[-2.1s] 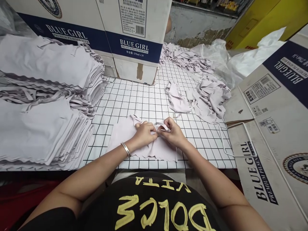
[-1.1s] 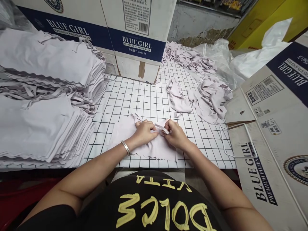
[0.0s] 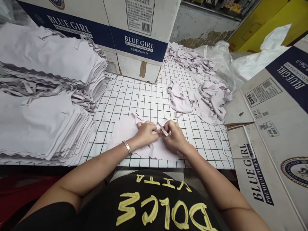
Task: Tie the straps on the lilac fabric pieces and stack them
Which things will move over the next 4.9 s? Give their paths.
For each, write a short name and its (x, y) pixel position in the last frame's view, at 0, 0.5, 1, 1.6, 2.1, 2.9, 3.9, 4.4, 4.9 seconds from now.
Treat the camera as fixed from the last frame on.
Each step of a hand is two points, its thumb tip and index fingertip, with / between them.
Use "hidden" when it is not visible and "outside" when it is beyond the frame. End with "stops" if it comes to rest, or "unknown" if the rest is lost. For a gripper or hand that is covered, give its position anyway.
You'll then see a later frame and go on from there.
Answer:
right hand: (161, 133)/(167, 131) (164, 130)/(171, 129) (161, 132)/(169, 130) (162, 130)/(172, 129) (161, 130)/(172, 129) (164, 133)/(168, 134) (163, 134)/(168, 134) (162, 131)/(172, 126) (162, 133)/(169, 131)

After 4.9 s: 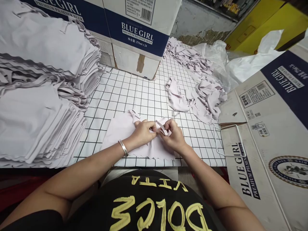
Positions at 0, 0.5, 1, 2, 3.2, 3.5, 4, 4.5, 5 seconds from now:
right hand: (160, 132)/(167, 130) (162, 129)/(173, 128) (162, 133)/(167, 133) (161, 130)/(171, 129) (164, 127)/(173, 124) (161, 129)/(171, 126) (160, 130)/(172, 129) (161, 134)/(169, 134) (165, 129)/(173, 126)

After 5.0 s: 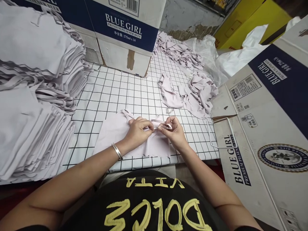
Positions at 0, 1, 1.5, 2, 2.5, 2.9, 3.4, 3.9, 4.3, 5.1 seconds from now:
lilac fabric top with straps: (135, 137) (134, 135) (135, 135) (137, 138) (139, 140) (140, 139) (141, 139) stops
left hand: (152, 129)/(153, 132) (150, 130)/(153, 134) (153, 131)/(156, 132) (159, 128)/(157, 131) (156, 127)/(156, 128) (147, 132)/(149, 134) (156, 134)/(152, 134) (157, 131)/(154, 128) (157, 132)/(155, 129) (158, 135)/(154, 129)
right hand: (160, 128)/(168, 124) (160, 136)/(163, 143) (161, 135)/(167, 140) (165, 134)/(167, 134) (160, 129)/(161, 130) (165, 131)/(165, 132) (159, 132)/(158, 133) (157, 135)/(157, 138) (157, 135)/(158, 138) (156, 137)/(158, 140)

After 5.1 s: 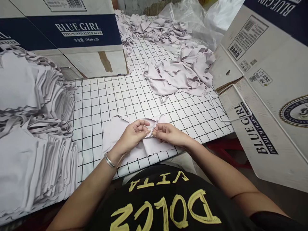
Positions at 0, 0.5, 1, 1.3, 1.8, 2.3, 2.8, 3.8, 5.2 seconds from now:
left hand: (153, 131)/(150, 126) (152, 132)/(150, 125) (153, 131)/(149, 124) (152, 129)/(147, 122) (152, 129)/(149, 122) (151, 127)/(145, 120) (151, 127)/(144, 120) (150, 127)/(144, 118) (153, 128)/(146, 118)

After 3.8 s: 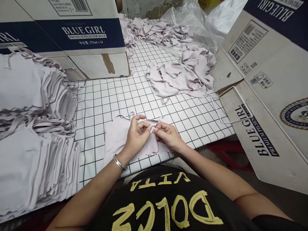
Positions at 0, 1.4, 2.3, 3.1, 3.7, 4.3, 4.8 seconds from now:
lilac fabric top with straps: (141, 139) (141, 139) (141, 140) (141, 139) (140, 136) (140, 138) (141, 148)
left hand: (152, 128)/(145, 119) (155, 129)/(148, 119) (155, 130)/(148, 120) (155, 138)/(154, 141) (113, 149)/(108, 153) (107, 149)/(107, 153) (65, 169)/(68, 168)
right hand: (153, 129)/(158, 133) (155, 130)/(159, 133) (155, 130)/(159, 133) (169, 125)/(171, 125) (174, 133)/(178, 136) (168, 134)/(176, 134) (166, 121)/(167, 117)

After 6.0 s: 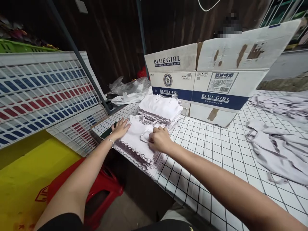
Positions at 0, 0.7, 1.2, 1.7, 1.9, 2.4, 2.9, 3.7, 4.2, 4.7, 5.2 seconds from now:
lilac fabric top with straps: (138, 135) (156, 136) (142, 132) (162, 141) stops
lilac fabric top with straps: (269, 146) (269, 146) (269, 146) (295, 148) (306, 158) outside (275, 191) outside outside (307, 125) (272, 191)
left hand: (130, 124)/(128, 119) (156, 132)/(150, 122) (151, 143)/(141, 130) (221, 149)/(215, 130) (265, 148)/(263, 140) (306, 154)/(307, 156) outside/(306, 210) (295, 145)/(291, 138) (245, 122)/(240, 119) (230, 94)/(229, 91) (203, 170)/(203, 171)
right hand: (148, 144)/(151, 141) (176, 126)/(173, 124) (163, 117)/(161, 116) (263, 146)/(270, 145) (292, 145)/(299, 149) outside outside outside outside outside outside

